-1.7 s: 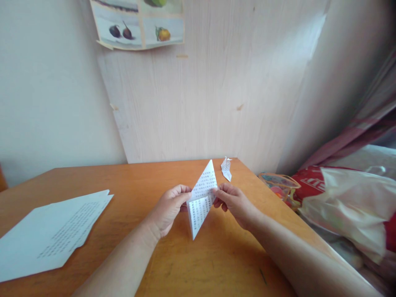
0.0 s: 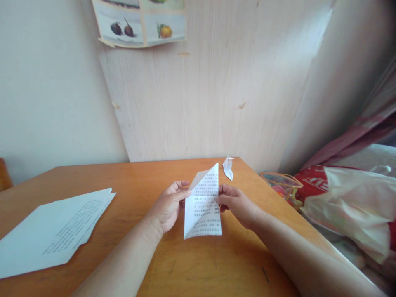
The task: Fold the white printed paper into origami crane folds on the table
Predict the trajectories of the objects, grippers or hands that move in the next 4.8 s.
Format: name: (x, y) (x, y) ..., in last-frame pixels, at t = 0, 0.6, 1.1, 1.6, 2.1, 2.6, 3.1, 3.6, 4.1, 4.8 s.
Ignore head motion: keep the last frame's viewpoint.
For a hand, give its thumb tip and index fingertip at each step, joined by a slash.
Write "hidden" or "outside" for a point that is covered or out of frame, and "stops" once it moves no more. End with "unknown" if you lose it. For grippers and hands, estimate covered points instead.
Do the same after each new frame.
folded white printed paper: (203, 204) (202, 204) (203, 203) (202, 203) (204, 202) (203, 200) (200, 194) stops
right hand: (216, 202)/(213, 198) (215, 200)/(213, 194) (215, 200)/(212, 194) (215, 200)/(213, 194) (216, 198)/(214, 193) (215, 197)/(214, 193) (216, 194)/(213, 193) (215, 191)/(215, 191) (216, 189)/(217, 189) (218, 189)/(217, 190)

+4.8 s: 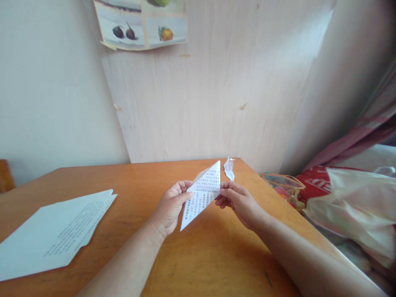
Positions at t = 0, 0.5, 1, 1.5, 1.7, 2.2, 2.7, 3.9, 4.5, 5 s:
folded white printed paper: (202, 194) (203, 193) (204, 192) (204, 199) (202, 207) (205, 210) (206, 204) (203, 211) (201, 201) (203, 200)
left hand: (195, 195)/(194, 186) (194, 190)/(191, 183) (196, 193)/(193, 191) (195, 195)/(191, 191) (194, 195)/(191, 193) (197, 199)/(195, 198) (196, 196)/(193, 192) (201, 202)/(204, 197) (195, 191)/(198, 188) (194, 192)/(190, 180)
right hand: (219, 190)/(218, 192) (218, 191)/(219, 193) (218, 193)/(219, 194) (217, 197)/(216, 199) (217, 196)/(212, 196) (218, 193)/(213, 194) (214, 196)/(209, 200) (214, 202)/(210, 191) (209, 207)/(206, 206) (213, 201)/(212, 204)

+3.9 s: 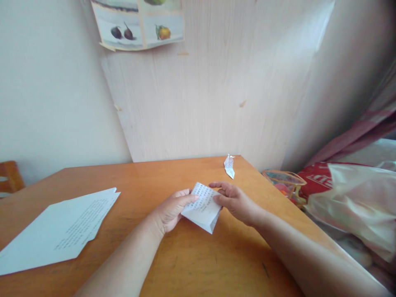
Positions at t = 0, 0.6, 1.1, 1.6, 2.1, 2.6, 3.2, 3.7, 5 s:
folded white printed paper: (203, 207) (200, 197) (203, 196) (202, 190) (205, 189) (204, 196) (204, 217) (210, 210) (206, 214)
left hand: (200, 198)/(204, 193) (195, 188)/(198, 185) (194, 189)/(190, 177) (193, 188)/(191, 178) (193, 185)/(194, 183) (193, 186)/(191, 186) (202, 205)/(202, 194) (212, 221)/(210, 207) (193, 219)/(196, 222)
right hand: (213, 198)/(209, 187) (209, 202)/(206, 202) (212, 196)/(211, 200) (214, 197)/(217, 202) (216, 194)/(217, 197) (213, 190)/(219, 195) (211, 203)/(210, 196) (218, 202)/(218, 198) (226, 214)/(213, 218)

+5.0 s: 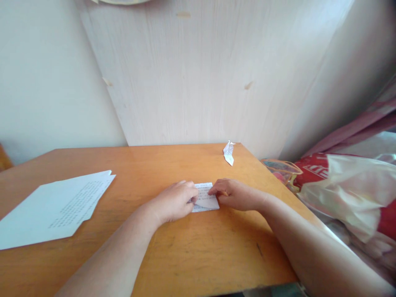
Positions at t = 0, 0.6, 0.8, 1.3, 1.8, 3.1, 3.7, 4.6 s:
left hand: (190, 203)/(193, 206) (188, 202)/(186, 208) (185, 206)/(186, 210) (177, 207)/(183, 210) (180, 210)/(183, 209) (185, 207)/(180, 210) (182, 205)/(179, 210) (178, 210)/(183, 211)
right hand: (223, 199)/(210, 202) (217, 207)/(207, 205) (215, 206)/(208, 207) (212, 206)/(208, 210) (208, 194)/(212, 200) stops

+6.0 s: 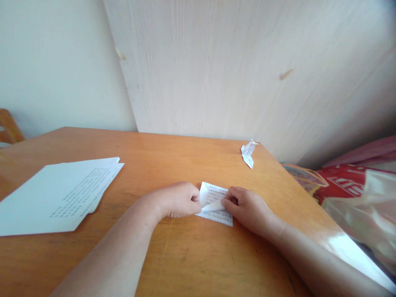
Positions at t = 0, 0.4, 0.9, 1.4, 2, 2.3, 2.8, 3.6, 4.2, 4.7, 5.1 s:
left hand: (195, 211)/(191, 214) (201, 209)/(190, 212) (194, 209)/(188, 211) (193, 214)/(193, 215) (197, 208)/(190, 210) (197, 207)/(189, 210) (194, 214)/(193, 216) (209, 209)/(189, 210) stops
right hand: (227, 202)/(231, 207) (227, 202)/(231, 207) (227, 202)/(232, 207) (227, 202)/(231, 207) (227, 202)/(231, 207) (227, 203)/(230, 207) (227, 203)/(230, 207) (226, 203)/(230, 207) (230, 193)/(233, 202) (235, 189)/(236, 196) (239, 187)/(238, 191)

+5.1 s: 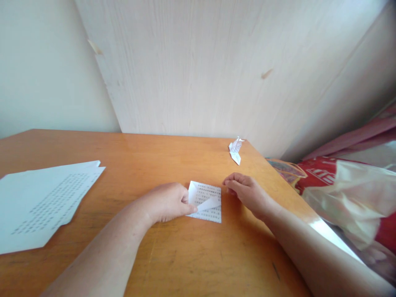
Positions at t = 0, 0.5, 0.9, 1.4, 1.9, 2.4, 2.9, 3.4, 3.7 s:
left hand: (195, 211)/(178, 212) (196, 211)/(179, 212) (197, 210)/(178, 213) (180, 216)/(182, 218) (181, 217)/(183, 219) (182, 213)/(177, 214) (188, 214)/(180, 217) (187, 215)/(183, 217) (187, 215)/(184, 214)
right hand: (227, 184)/(225, 188) (218, 194)/(218, 198) (214, 201)/(219, 208) stops

